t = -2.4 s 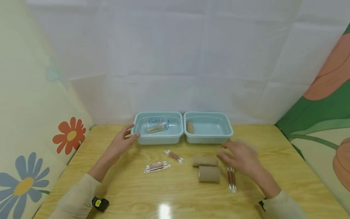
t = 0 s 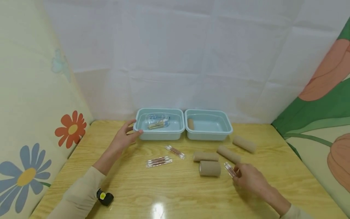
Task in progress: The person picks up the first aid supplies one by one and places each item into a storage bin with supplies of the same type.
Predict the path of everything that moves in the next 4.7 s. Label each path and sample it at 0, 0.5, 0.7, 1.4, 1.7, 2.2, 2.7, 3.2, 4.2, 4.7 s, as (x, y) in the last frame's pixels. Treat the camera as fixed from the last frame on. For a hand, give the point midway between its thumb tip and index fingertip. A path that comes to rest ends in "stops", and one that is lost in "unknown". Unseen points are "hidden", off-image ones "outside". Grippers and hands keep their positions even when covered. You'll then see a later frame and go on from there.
packet of brown cotton swabs: (231, 172) (232, 177) (234, 177) (232, 161) (226, 155) (214, 147) (197, 134) (179, 123) (167, 124) (161, 130)
right hand: (221, 175) (220, 177) (221, 176) (219, 162) (214, 158) (202, 150) (186, 137) (169, 124) (156, 123) (158, 120)

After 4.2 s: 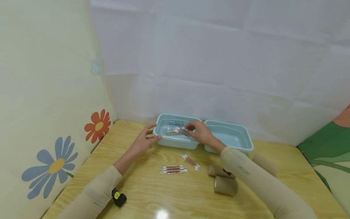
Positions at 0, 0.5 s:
packet of brown cotton swabs: (185, 132) (179, 137)

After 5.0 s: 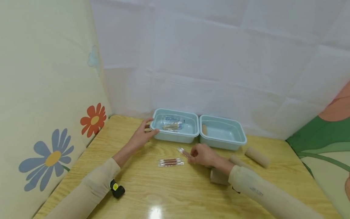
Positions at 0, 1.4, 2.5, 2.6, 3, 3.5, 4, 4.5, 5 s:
packet of brown cotton swabs: (186, 155) (187, 154) (189, 148) (190, 147) (190, 143) (188, 138) (186, 131) (183, 130) (175, 132)
right hand: (178, 159) (181, 157) (184, 150) (184, 149) (184, 145) (182, 139) (180, 132) (177, 131) (176, 132)

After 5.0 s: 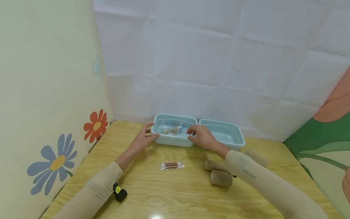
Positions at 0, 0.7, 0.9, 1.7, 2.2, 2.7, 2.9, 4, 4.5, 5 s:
wider packet of brown cotton swabs: (172, 165) (172, 165) (172, 165) (172, 165) (171, 166) (172, 165) (171, 166) (173, 165) (176, 162) (180, 148)
right hand: (176, 135) (174, 144) (172, 148) (168, 162) (164, 164) (165, 165) (165, 165) (167, 166) (170, 162) (174, 148)

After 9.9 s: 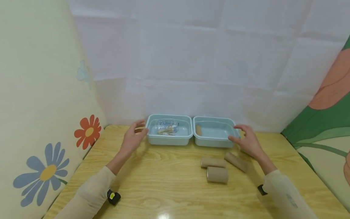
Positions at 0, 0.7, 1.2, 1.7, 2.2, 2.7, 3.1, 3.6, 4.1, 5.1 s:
slim tan bandage roll: (213, 163) (213, 163) (213, 163) (213, 163) (213, 163) (213, 162) (213, 162) (213, 162) (213, 159) (214, 135)
left hand: (135, 124) (144, 124) (176, 134) (191, 151) (198, 157) (197, 158) (198, 158) (198, 159) (197, 154) (198, 133)
right hand: (219, 132) (225, 134) stops

